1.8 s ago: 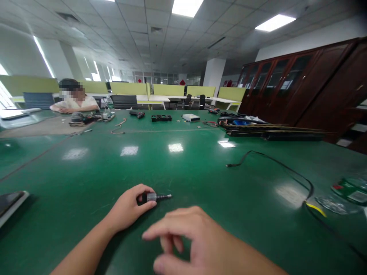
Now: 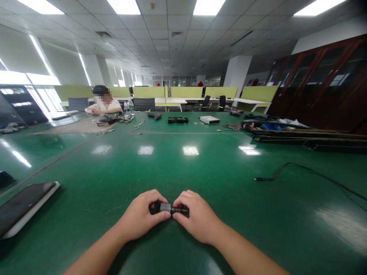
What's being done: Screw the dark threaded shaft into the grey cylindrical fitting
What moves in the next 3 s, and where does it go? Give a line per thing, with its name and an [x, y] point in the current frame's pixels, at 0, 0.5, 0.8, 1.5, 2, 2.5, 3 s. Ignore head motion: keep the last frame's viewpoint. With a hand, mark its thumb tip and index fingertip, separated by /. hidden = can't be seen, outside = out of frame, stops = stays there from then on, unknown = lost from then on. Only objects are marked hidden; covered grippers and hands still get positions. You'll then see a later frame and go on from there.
dark coil spring: [178, 210] [179, 210] [179, 211] [181, 210] [186, 207] [194, 207] [181, 209]
right hand: [176, 216]/[175, 211] [174, 215]/[174, 211] [174, 217]/[172, 212] [177, 215]/[176, 211] [182, 212]/[180, 210] [192, 210]/[190, 209] [183, 213]/[173, 200]

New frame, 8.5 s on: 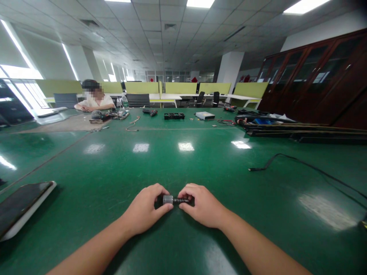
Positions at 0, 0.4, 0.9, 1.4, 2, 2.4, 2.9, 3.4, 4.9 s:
dark coil spring: [182, 201] [197, 197] [180, 202] [183, 203] [182, 202] [182, 202] [184, 202] [188, 202] [182, 203]
right hand: [183, 206]/[180, 203] [195, 202]/[192, 200] [185, 205]/[177, 195] [182, 208]/[178, 204] [179, 208]/[175, 204] [181, 208]/[178, 204] [184, 208]/[182, 205] [187, 207]/[186, 205] [182, 208]/[178, 205]

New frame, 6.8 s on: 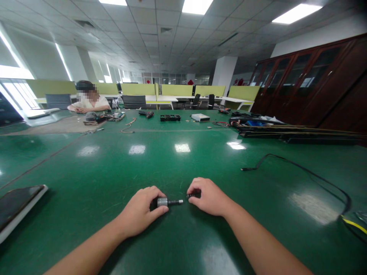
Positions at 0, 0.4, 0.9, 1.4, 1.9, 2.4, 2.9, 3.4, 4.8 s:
dark coil spring: [193, 196] [188, 201] [176, 203] [177, 204] [176, 203] [179, 203] [182, 204] [191, 199] [177, 205]
right hand: [190, 200]/[187, 199] [186, 205]/[183, 203] [178, 209]/[171, 200] [176, 209]/[172, 205] [173, 209]/[171, 205] [177, 209]/[175, 207] [181, 209]/[179, 208] [190, 202]/[188, 201] [176, 212]/[171, 205]

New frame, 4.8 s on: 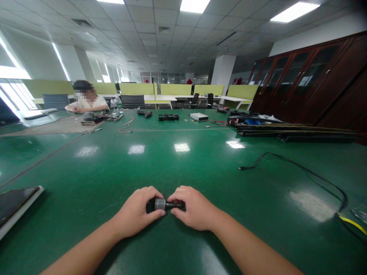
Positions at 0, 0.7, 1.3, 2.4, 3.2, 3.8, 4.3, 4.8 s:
dark coil spring: [174, 205] [175, 206] [183, 204] [174, 207] [175, 209] [175, 209] [176, 209] [183, 208]
right hand: [173, 212]/[168, 206] [173, 213]/[172, 208] [183, 210]/[182, 207] [175, 212]/[169, 208] [171, 215]/[169, 210] [173, 217]/[172, 211] [174, 216]/[174, 211] [181, 213]/[181, 210]

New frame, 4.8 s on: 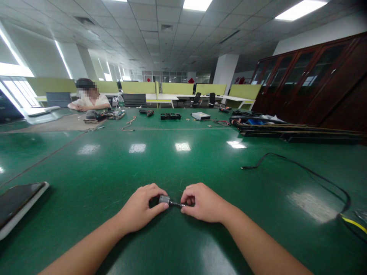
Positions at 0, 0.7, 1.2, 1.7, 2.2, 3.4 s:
dark coil spring: [185, 205] [180, 203] [178, 205] [177, 204] [178, 204] [191, 199]
right hand: [184, 210]/[183, 207] [181, 210]/[175, 204] [177, 211]/[172, 205] [174, 210]/[171, 206] [175, 211]/[175, 206] [192, 203]/[190, 202]

